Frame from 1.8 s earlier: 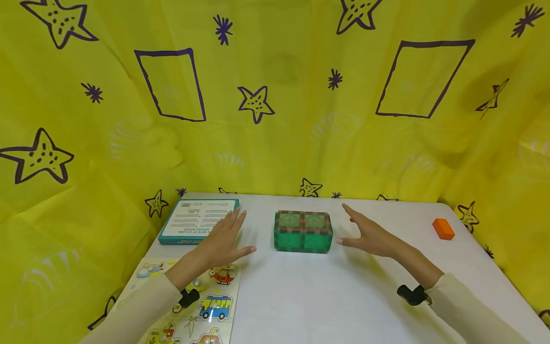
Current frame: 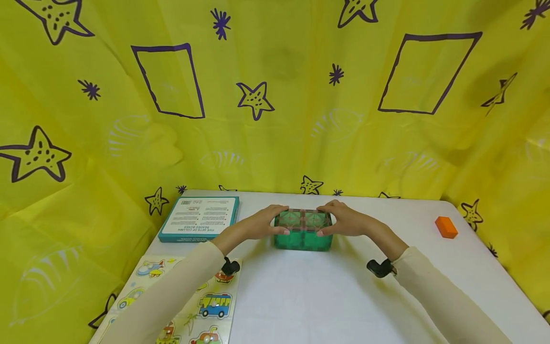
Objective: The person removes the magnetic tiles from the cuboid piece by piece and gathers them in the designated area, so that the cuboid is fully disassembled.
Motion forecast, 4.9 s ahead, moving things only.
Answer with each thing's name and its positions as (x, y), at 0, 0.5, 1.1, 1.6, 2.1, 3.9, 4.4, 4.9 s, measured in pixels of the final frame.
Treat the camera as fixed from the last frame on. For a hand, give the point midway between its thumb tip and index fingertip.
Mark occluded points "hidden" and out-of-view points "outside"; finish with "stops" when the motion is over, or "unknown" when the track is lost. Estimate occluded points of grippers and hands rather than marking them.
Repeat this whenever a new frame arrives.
pink square magnetic tile: (317, 220) (317, 220) (317, 219) (317, 218) (325, 208) hidden hidden (396, 213)
right hand: (321, 221) (321, 222) (321, 222) (322, 220) (329, 210) unknown

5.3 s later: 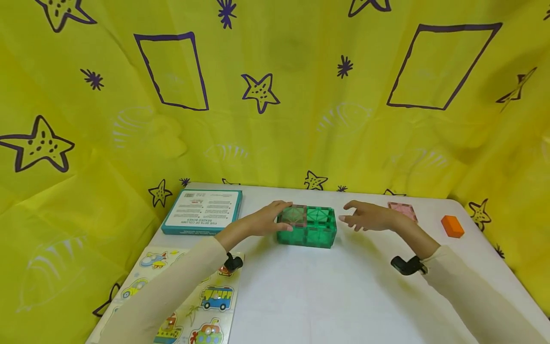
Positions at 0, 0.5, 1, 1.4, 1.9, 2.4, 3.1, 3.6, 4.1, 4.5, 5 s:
green square magnetic tile: (333, 226) (334, 225) (338, 228) (340, 228) (341, 231) (345, 225) (371, 207) stops
right hand: (348, 216) (334, 217) (343, 219) (344, 223) (350, 233) (354, 225) (380, 207) (380, 213) (379, 211) (367, 205) (333, 222)

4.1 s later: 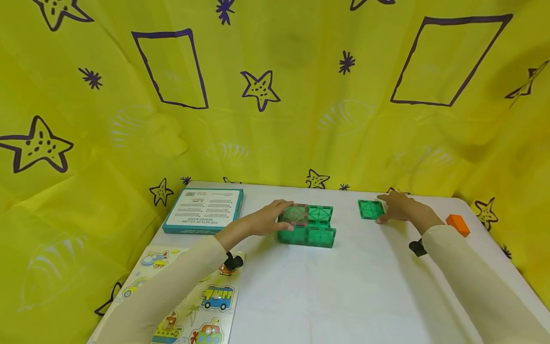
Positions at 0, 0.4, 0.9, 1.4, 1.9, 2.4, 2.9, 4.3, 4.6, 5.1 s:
green square magnetic tile: (321, 238) (321, 238) (321, 238) (320, 237) (320, 238) (321, 242) (350, 236) (338, 209) stops
right hand: (382, 210) (370, 204) (334, 222) (327, 233) (327, 237) (327, 240) (356, 229) (350, 206) (349, 209) (349, 211)

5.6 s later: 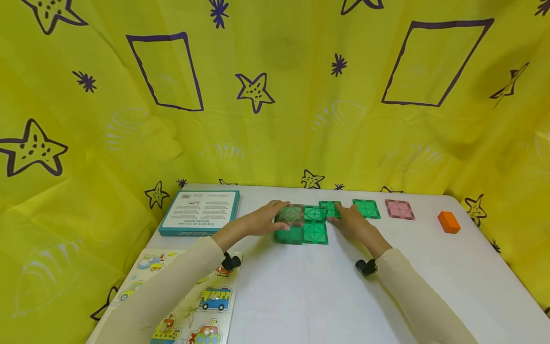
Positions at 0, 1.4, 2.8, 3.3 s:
green square magnetic tile: (315, 213) (314, 214) (321, 202) (359, 198)
right hand: (338, 210) (317, 209) (327, 194) (369, 190)

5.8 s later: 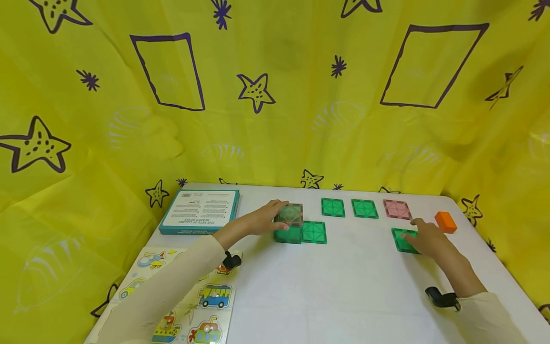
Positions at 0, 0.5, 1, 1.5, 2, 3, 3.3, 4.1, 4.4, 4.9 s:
green square magnetic tile: (315, 231) (315, 231) (314, 232) (315, 233) (335, 233) (372, 237) stops

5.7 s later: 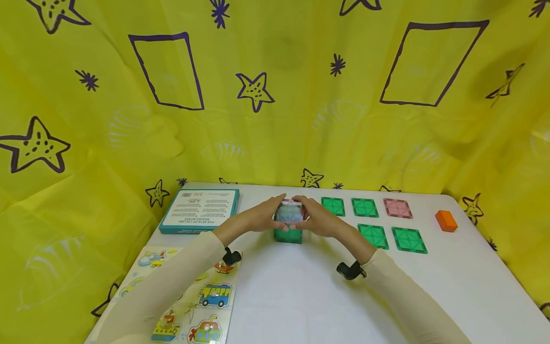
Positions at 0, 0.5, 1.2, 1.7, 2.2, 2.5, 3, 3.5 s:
pink square magnetic tile: (290, 212) (290, 213) (308, 212) (335, 226) (337, 233) (335, 233) (334, 234) (328, 234)
right hand: (296, 213) (296, 215) (316, 212) (342, 226) (344, 233) (343, 233) (342, 237) (320, 228)

